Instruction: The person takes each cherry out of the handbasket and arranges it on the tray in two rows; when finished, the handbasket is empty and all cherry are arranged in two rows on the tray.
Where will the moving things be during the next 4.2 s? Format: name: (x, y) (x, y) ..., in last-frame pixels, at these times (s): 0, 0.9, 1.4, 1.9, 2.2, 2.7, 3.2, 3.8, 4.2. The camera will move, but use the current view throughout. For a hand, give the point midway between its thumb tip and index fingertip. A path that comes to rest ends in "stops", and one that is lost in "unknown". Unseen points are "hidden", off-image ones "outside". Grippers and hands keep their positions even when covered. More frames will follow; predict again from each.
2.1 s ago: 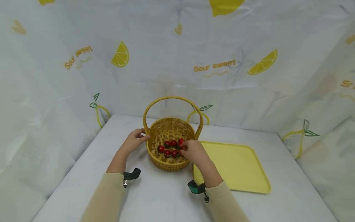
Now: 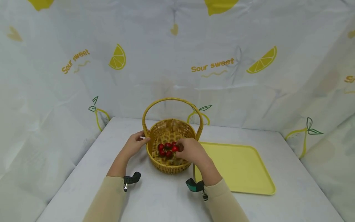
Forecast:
bright red cherry: (175, 149) (197, 134) (212, 133) (207, 140) (202, 143) stops
right hand: (180, 152) (204, 137) (218, 135) (213, 142) (208, 145) (205, 145) (207, 144) (214, 133) (209, 134)

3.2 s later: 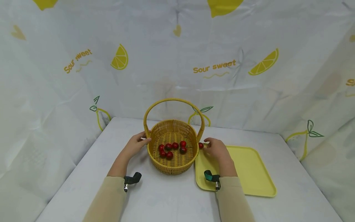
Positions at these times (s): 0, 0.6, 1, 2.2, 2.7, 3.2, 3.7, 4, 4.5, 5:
dark red cherry: (183, 150) (183, 150) (183, 150) hidden (178, 151) (177, 151) (176, 151) (176, 148) (180, 140) (195, 133)
right hand: (208, 145) (215, 134) (210, 135) (185, 150) (184, 157) (180, 156) (179, 155) (179, 151) (184, 143) (200, 135)

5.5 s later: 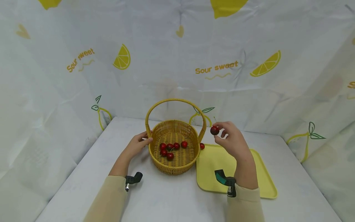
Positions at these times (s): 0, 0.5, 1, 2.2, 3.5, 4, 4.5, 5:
dark red cherry: (215, 130) (215, 140) (212, 146) stops
right hand: (219, 132) (218, 141) (216, 149) (219, 133) (175, 152) (174, 159) (173, 163) (173, 160)

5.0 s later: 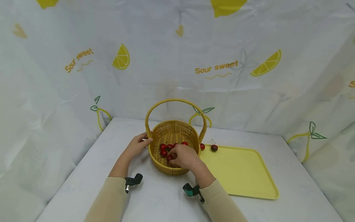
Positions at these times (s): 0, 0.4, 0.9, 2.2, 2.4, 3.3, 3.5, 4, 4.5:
red cherry: (170, 158) (172, 149) (184, 141) (230, 132) (232, 136) (228, 148) stops
right hand: (173, 161) (176, 152) (188, 144) (235, 134) (237, 137) (233, 149) (233, 150) (234, 143) (233, 133)

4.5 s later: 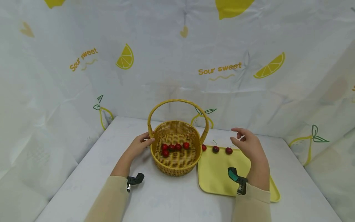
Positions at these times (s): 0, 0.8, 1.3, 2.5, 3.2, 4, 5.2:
red cherry: (165, 153) (165, 153) (165, 153) (164, 154) (167, 158) (172, 148) (225, 128)
right hand: (236, 134) (205, 136) (187, 144) (171, 159) (171, 160) (177, 152) (230, 131)

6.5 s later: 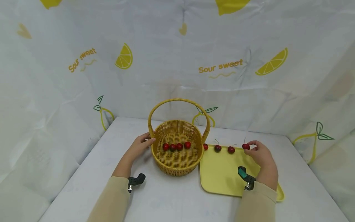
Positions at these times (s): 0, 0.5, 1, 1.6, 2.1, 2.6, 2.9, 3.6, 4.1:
right hand: (252, 149) (250, 153) (251, 148) (240, 131) (221, 134) (199, 138) (192, 138) (190, 149) (187, 152)

